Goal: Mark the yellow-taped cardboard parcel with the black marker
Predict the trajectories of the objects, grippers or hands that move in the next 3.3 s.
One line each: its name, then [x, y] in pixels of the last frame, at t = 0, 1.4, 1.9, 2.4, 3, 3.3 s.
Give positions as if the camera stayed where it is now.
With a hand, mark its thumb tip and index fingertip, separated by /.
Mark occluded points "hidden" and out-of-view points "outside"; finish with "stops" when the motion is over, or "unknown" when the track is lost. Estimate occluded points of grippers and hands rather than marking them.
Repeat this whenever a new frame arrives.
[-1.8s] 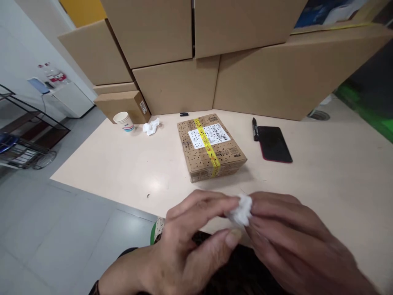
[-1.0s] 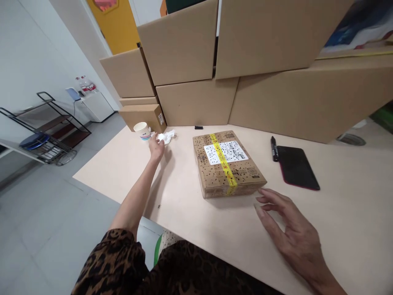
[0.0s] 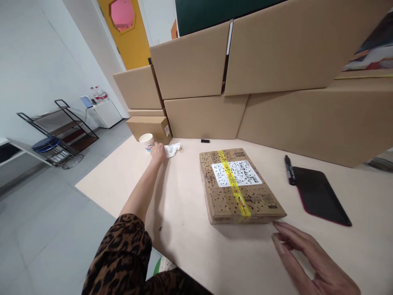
yellow-taped cardboard parcel: [239, 186] [239, 186] [239, 186] [239, 186] [236, 186] [241, 172]
crumpled white tissue: hidden outside [178, 142] [177, 146] [175, 150] [175, 150]
left hand: [166, 150]/[165, 147] [246, 243]/[236, 232] [179, 143]/[177, 140] [177, 138]/[174, 136] [217, 175]/[207, 158] [221, 172]/[203, 146]
right hand: [278, 246]/[273, 228] [279, 250]/[273, 233] [283, 248]/[273, 233] [284, 245]/[277, 229] [282, 194]/[260, 179] [286, 183]/[277, 169]

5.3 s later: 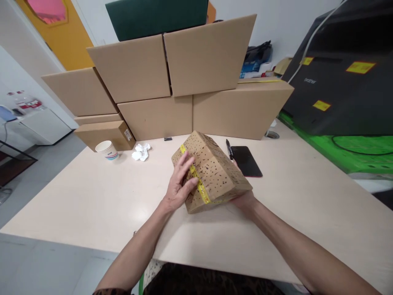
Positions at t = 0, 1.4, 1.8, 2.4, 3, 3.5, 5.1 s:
yellow-taped cardboard parcel: [210, 172] [198, 154] [200, 166] [206, 164] [205, 163] [197, 159] hidden
left hand: [198, 178]/[193, 157] [179, 163]/[173, 151] [158, 153]/[170, 153] [169, 173]/[170, 145] [188, 189]/[172, 147] [183, 182]/[166, 145] unknown
right hand: [233, 161]/[215, 163] [217, 180]/[237, 150] unknown

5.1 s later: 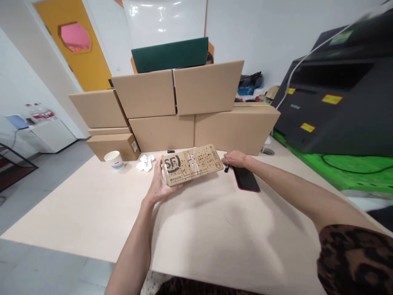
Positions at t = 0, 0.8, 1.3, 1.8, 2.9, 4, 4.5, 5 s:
yellow-taped cardboard parcel: hidden hidden [192, 164] [191, 164] [192, 164] [190, 168] [192, 167] [189, 175]
black marker: [227, 166] [235, 146] [253, 167] [241, 164] [246, 153] hidden hidden [219, 172]
right hand: [226, 160]/[226, 163] [230, 153]/[230, 154] [229, 167]/[233, 169] [222, 161]/[223, 166] [230, 151]/[228, 153] [226, 168]/[216, 160] [230, 164]/[224, 155] [220, 171]/[216, 166]

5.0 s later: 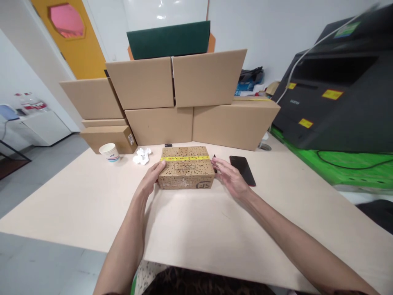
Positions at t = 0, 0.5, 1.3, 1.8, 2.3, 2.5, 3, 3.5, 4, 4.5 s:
yellow-taped cardboard parcel: [186, 167] [189, 156] [187, 162] stops
black phone in a red case: [243, 170] [243, 170] [240, 168] [239, 167] [241, 161] [242, 158] [219, 171] [204, 164] [207, 162] [243, 166]
left hand: [166, 158]/[170, 162] [163, 159]/[164, 153] [155, 155]/[154, 153] [164, 162]/[159, 153] [203, 187]/[204, 175] [218, 185]/[213, 173] [212, 183]/[208, 171] [202, 177]/[200, 166] [205, 175]/[202, 162] [183, 174]/[179, 163]
right hand: [218, 165]/[213, 160] [218, 167]/[215, 159] [233, 165]/[239, 157] [230, 170]/[246, 161] unknown

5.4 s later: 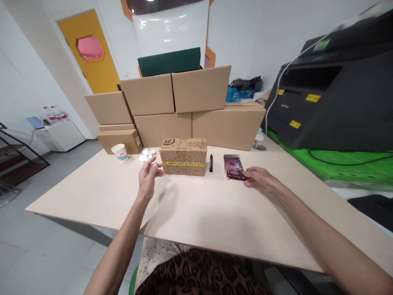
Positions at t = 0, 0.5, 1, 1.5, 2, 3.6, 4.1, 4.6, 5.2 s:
yellow-taped cardboard parcel: [184, 157] [181, 155] [177, 157] [183, 145] [178, 151] [177, 165] [193, 172] [195, 172] [170, 158]
left hand: [158, 163]/[155, 158] [162, 147]/[163, 150] [155, 153]/[162, 159] [162, 159]/[164, 152] [162, 163]/[160, 151] [151, 155]/[163, 151] [170, 160]/[174, 162] [175, 165]/[174, 170] [161, 159]/[159, 147]
right hand: [239, 173]/[245, 171] [202, 152]/[201, 150] [207, 155]/[203, 159] [213, 155]/[208, 154] [211, 160]/[206, 155] unknown

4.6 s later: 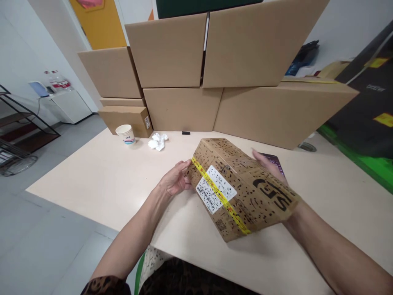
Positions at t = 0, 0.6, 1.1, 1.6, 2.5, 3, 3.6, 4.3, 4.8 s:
yellow-taped cardboard parcel: [239, 188] [209, 169] [203, 160] [200, 153] [208, 157] [226, 157] [222, 160] [230, 153] [224, 151]
left hand: [194, 160]/[191, 165] [179, 155]/[175, 136] [176, 149]/[182, 151] [166, 146]/[181, 144] [175, 154]/[190, 142] [205, 182]/[206, 151] [203, 171]/[186, 145] [198, 169]/[196, 147] [176, 152]/[194, 151]
right hand: [258, 151]/[242, 156] [236, 181]/[249, 137] [228, 181]/[226, 152] [221, 176]/[223, 154] [229, 166]/[223, 167] [232, 166]/[227, 158] [247, 160]/[232, 157] [246, 157]/[245, 147] [249, 162]/[242, 154]

